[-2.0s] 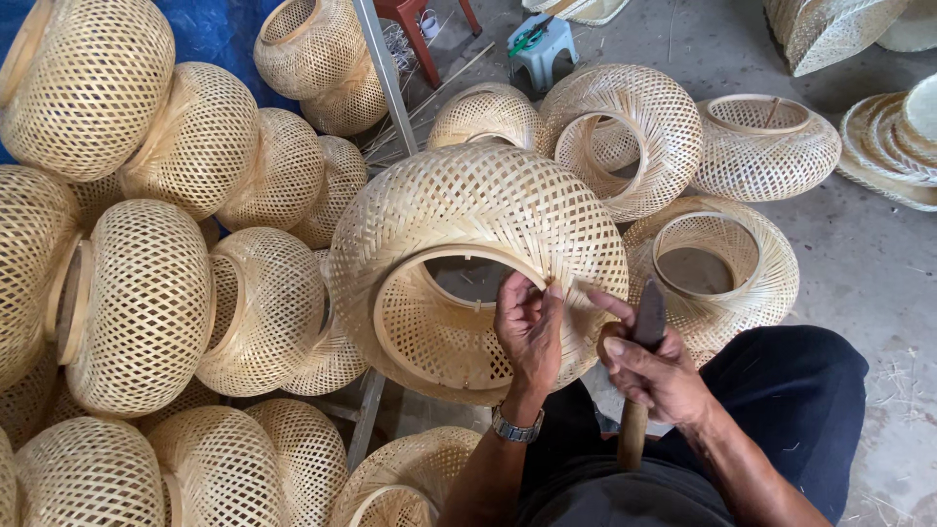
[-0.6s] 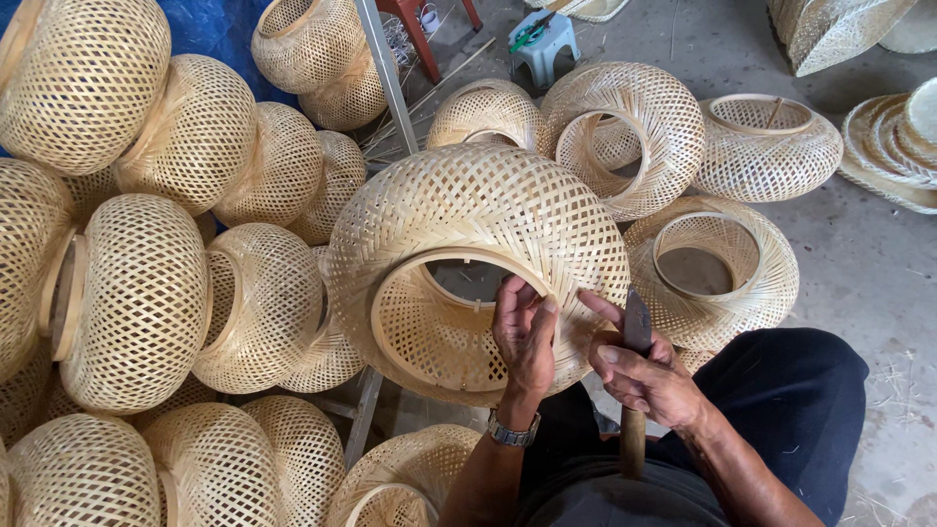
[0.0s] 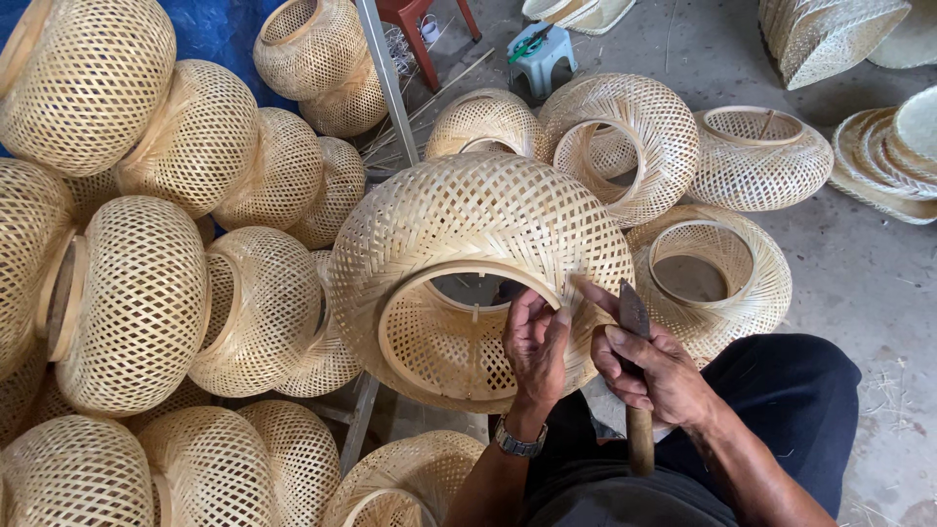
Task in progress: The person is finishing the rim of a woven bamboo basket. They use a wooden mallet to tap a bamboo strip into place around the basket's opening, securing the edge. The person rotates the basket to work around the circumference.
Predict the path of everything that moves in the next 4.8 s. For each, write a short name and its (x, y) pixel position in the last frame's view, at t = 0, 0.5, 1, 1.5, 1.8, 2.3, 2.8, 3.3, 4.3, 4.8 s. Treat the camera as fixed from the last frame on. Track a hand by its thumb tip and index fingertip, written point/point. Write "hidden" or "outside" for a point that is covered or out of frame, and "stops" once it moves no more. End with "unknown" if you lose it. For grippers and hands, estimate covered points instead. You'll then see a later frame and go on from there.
wooden-handled knife: (637, 378) (632, 384) (625, 385) (669, 377) (667, 380) (632, 394) (642, 394) (629, 395) (665, 326) (710, 338)
left hand: (562, 314)/(547, 284) (568, 315)/(553, 284) (562, 318)/(546, 280) (563, 307)/(556, 292) (565, 308)/(557, 295) (566, 307)/(557, 297) (560, 305)/(552, 295) (560, 306)/(554, 295) (578, 309)/(570, 299) (551, 296)/(546, 286)
right hand: (613, 333)/(585, 286) (603, 343)/(584, 288) (599, 351)/(577, 296) (657, 332)/(626, 298) (638, 349)/(624, 308) (596, 369)/(583, 302) (615, 363)/(592, 309) (598, 368)/(582, 308) (628, 331)/(618, 289) (682, 300)/(685, 281)

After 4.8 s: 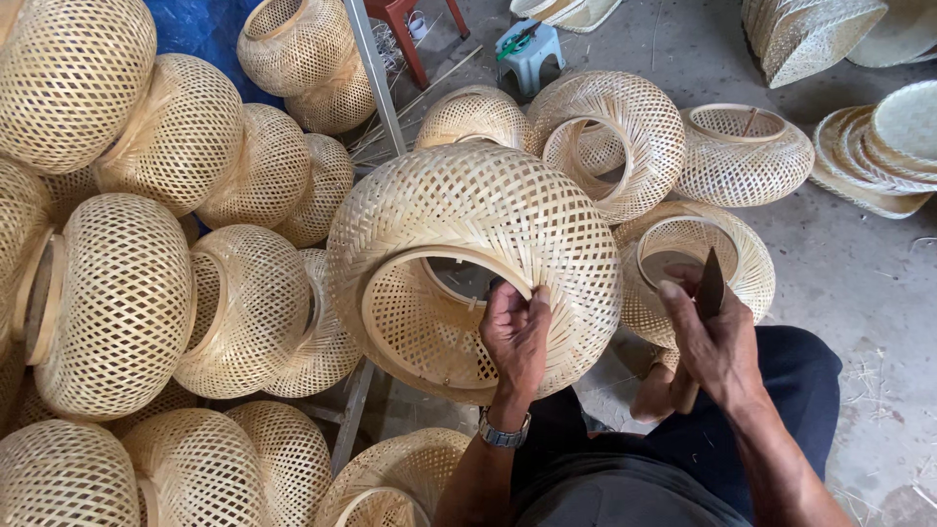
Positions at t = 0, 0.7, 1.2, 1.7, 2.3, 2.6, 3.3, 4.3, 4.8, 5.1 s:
round woven bamboo basket: (473, 272) (459, 284) (467, 281) (418, 281) (452, 259) (451, 262) (444, 274) (473, 285) stops
wooden-handled knife: (698, 331) (643, 362) (634, 350) (625, 340) (662, 329) (675, 321) (660, 403) (638, 346) (638, 352) (661, 339)
left hand: (543, 291)/(538, 282) (546, 299)/(528, 281) (561, 301)/(544, 282) (498, 303)/(480, 286) (517, 300)/(498, 272) (520, 299)/(502, 275) (518, 303)/(501, 282) (562, 296)/(553, 283) stops
right hand: (671, 294)/(673, 276) (600, 338)/(606, 280) (602, 325)/(605, 267) (546, 324)/(548, 276) (577, 325)/(566, 284) (594, 320)/(572, 280) (619, 325)/(625, 286) (602, 330)/(624, 263) (605, 331)/(603, 272) (630, 307)/(639, 259)

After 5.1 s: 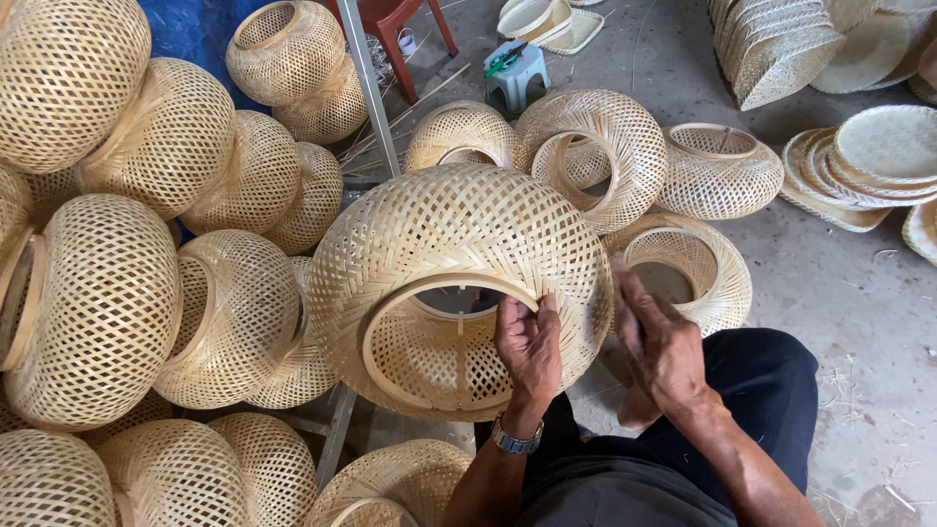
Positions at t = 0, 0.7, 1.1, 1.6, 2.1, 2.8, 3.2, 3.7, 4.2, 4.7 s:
round woven bamboo basket: (461, 291) (458, 291) (467, 289) (479, 284) (486, 282) (490, 283) stops
wooden-handled knife: (647, 343) (635, 361) (632, 359) (650, 358) (648, 358) (639, 347) (636, 346) (644, 376) (642, 377) (652, 367)
left hand: (551, 299)/(541, 289) (534, 306)/(525, 287) (559, 306)/(550, 289) (578, 304)/(569, 292) (582, 309)/(573, 291) (591, 314)/(583, 290) (593, 313)/(587, 288) (601, 312)/(596, 289) (602, 314)/(599, 286) (602, 318)/(607, 294)
right hand: (617, 312)/(626, 264) (603, 340)/(615, 276) (593, 339)/(607, 273) (617, 330)/(616, 283) (617, 328)/(619, 312) (605, 336)/(627, 263) (606, 329)/(635, 262) (617, 314)/(641, 267) (620, 310)/(644, 262) (629, 295)/(639, 242)

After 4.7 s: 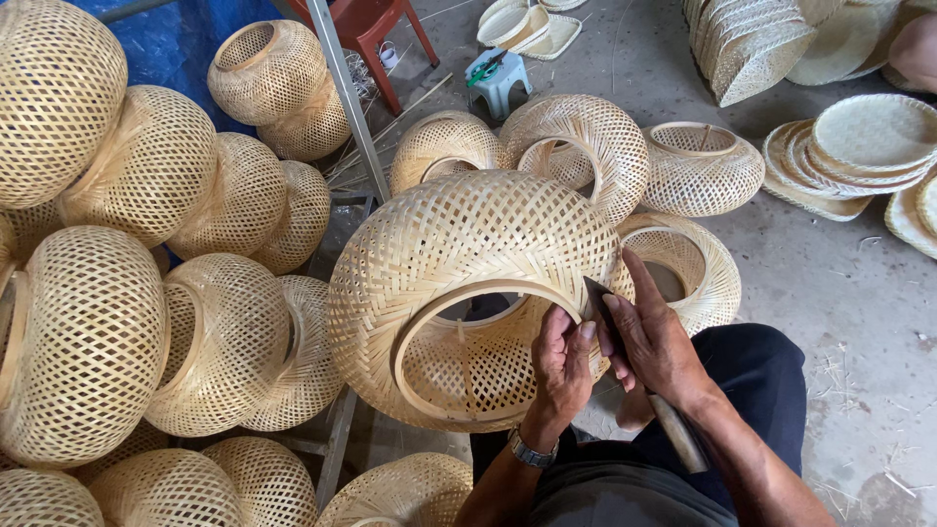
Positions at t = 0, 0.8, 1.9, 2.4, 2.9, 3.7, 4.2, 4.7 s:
wooden-handled knife: (641, 373) (630, 353) (657, 323) (686, 358) (667, 364) (652, 403) (654, 405) (658, 407)
left hand: (589, 326)/(593, 301) (585, 325)/(571, 292) (582, 330)/(569, 295) (546, 312)/(545, 301) (551, 313)/(548, 309) (583, 324)/(567, 294) (584, 325)/(569, 296) (575, 329)/(561, 302)
right hand: (613, 302)/(621, 247) (608, 335)/(634, 274) (616, 322)/(600, 311) (634, 332)/(632, 298) (612, 351)/(607, 298) (605, 367)/(589, 296) (606, 368)/(588, 300) (619, 359)/(591, 308)

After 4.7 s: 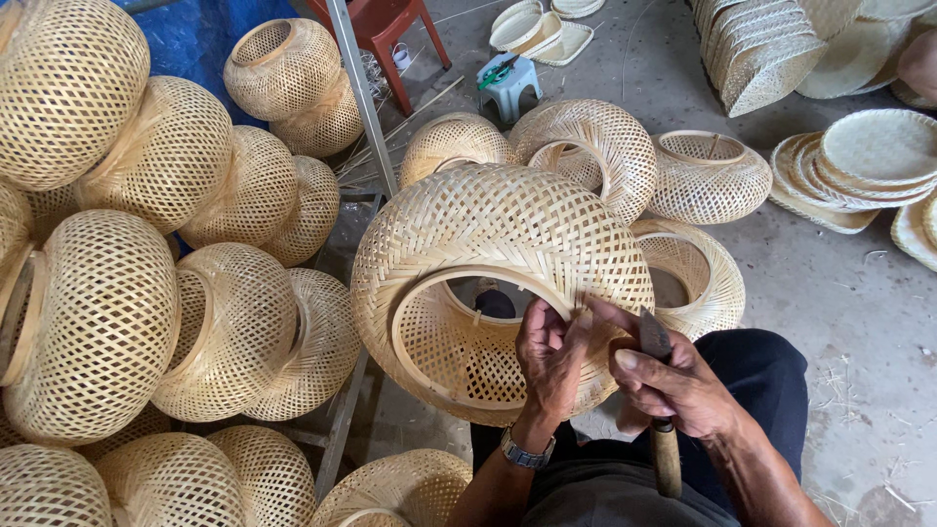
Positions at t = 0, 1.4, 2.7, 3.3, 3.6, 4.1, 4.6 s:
round woven bamboo basket: (501, 293) (500, 297) (488, 262) (484, 261) (474, 266) stops
wooden-handled knife: (660, 403) (676, 396) (645, 370) (651, 381) (642, 364) (630, 355) (632, 359)
left hand: (581, 324)/(568, 297) (580, 318)/(565, 292) (560, 299)/(510, 257) (556, 294)/(507, 256) (555, 293)/(500, 258) (565, 297)/(510, 265) (567, 296)/(515, 263)
right hand: (623, 354)/(597, 304) (634, 358)/(623, 343) (621, 325)/(602, 336) (619, 331)/(614, 329) (610, 345)/(624, 293) (592, 337)/(604, 277) (593, 334)/(594, 283)

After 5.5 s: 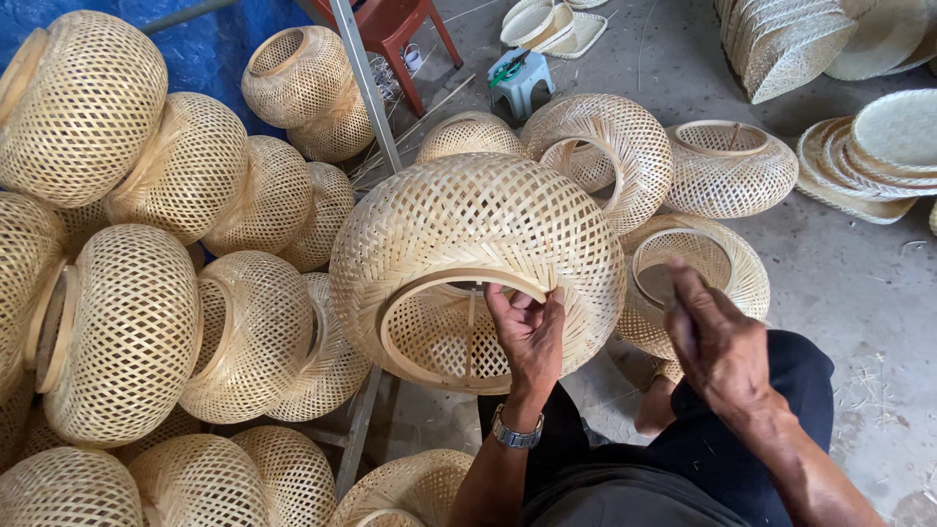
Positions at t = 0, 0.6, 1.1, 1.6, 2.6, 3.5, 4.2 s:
round woven bamboo basket: (477, 272) (472, 275) (472, 274) (476, 271) (480, 272) (493, 261) (507, 264)
wooden-handled knife: (700, 344) (625, 352) (619, 344) (659, 295) (627, 336) (669, 384) (673, 368)
left hand: (561, 296)/(507, 265) (551, 292)/(494, 263) (555, 290)/(501, 262) (562, 288)/(515, 258) (563, 291)/(514, 261) (531, 268)/(519, 238) (556, 266)/(547, 231)
right hand: (664, 306)/(676, 259) (588, 335)/(609, 269) (583, 323)/(578, 275) (621, 291)/(606, 246) (593, 318)/(592, 258) (646, 302)/(638, 281) (648, 320)/(640, 284)

